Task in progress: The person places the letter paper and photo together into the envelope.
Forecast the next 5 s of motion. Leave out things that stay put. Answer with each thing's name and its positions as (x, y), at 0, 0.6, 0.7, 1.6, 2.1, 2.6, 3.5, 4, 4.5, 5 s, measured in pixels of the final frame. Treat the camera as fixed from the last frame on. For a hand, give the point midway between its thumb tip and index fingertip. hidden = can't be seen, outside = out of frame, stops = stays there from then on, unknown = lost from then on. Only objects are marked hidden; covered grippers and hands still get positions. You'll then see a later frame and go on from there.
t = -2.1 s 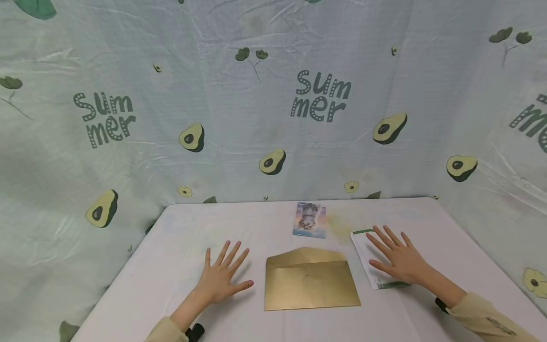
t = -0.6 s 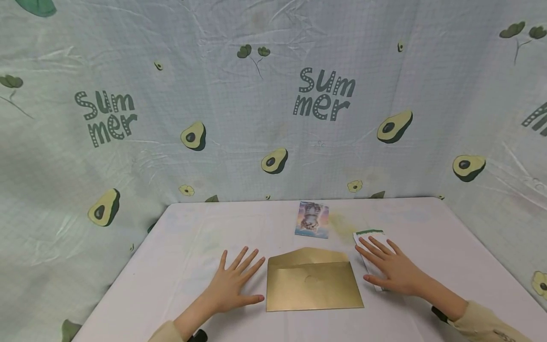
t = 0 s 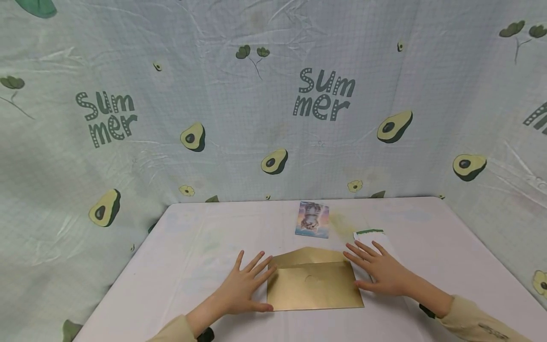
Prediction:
right hand: (344, 268) (338, 276) (337, 276) (337, 277) (338, 276) (338, 275) (334, 220) (325, 207) (320, 210) (319, 215)

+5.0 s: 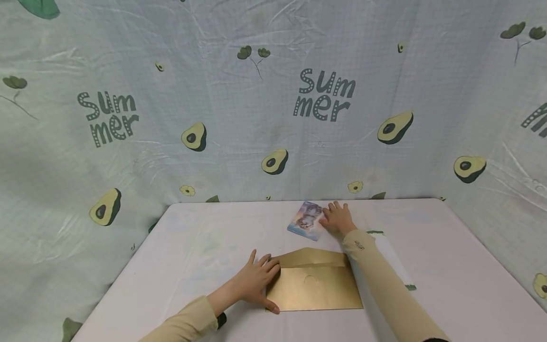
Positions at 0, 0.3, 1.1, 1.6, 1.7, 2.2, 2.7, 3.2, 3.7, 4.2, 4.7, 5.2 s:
pastel cat photo: (309, 220) (308, 221) (307, 219) (308, 217) (307, 217) (313, 214) (320, 214) (324, 215) (327, 213) (328, 226) (328, 243) (329, 242)
right hand: (319, 215) (316, 215) (316, 212) (320, 211) (320, 210) (328, 205) (337, 205) (344, 211) (347, 215) (349, 221) (347, 231) (347, 230)

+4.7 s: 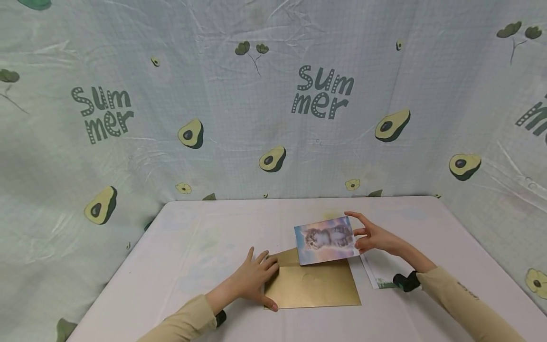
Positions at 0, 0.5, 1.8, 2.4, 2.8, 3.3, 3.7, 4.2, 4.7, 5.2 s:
pastel cat photo: (327, 240) (327, 240) (308, 248) (308, 251) (310, 254) (310, 256) (310, 258) (310, 261) stops
right hand: (345, 228) (345, 227) (324, 233) (325, 237) (326, 240) (327, 247) (327, 250) (327, 254) (322, 255) (310, 251)

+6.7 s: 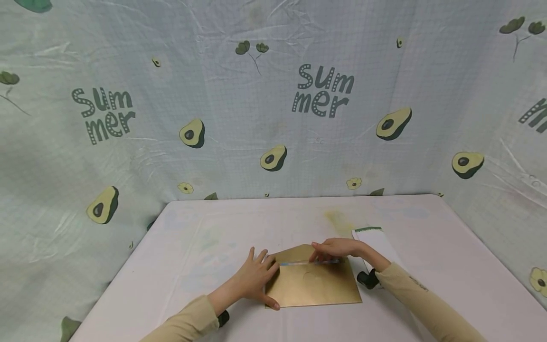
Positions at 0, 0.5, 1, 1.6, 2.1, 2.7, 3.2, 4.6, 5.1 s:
white letter paper with green borders: (380, 254) (380, 254) (380, 254) (380, 254) (380, 254) (381, 258) (382, 258) (390, 239) (365, 232)
right hand: (308, 253) (323, 248) (341, 243) (364, 235) (368, 233) (362, 236) (364, 237) (391, 206) (383, 213)

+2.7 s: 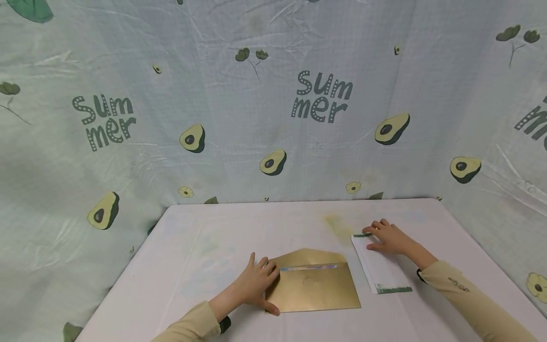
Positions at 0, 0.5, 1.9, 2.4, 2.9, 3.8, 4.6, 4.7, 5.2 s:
white letter paper with green borders: (379, 263) (381, 263) (389, 244) (363, 237) (352, 225) (333, 232) (346, 241) (347, 241) (339, 246)
right hand: (362, 240) (363, 241) (390, 210) (382, 217) (376, 217) (358, 221) (366, 225) (366, 226) (357, 230)

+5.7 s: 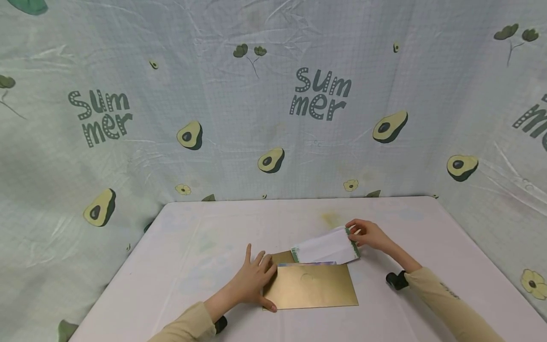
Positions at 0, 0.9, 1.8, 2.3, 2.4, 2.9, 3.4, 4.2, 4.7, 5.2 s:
white letter paper with green borders: (325, 248) (313, 251) (307, 252) (303, 253) (302, 253) (303, 255) (304, 258) stops
right hand: (343, 233) (328, 237) (320, 239) (319, 242) (318, 243) (319, 245) (319, 252) (311, 252) (299, 252) (300, 255)

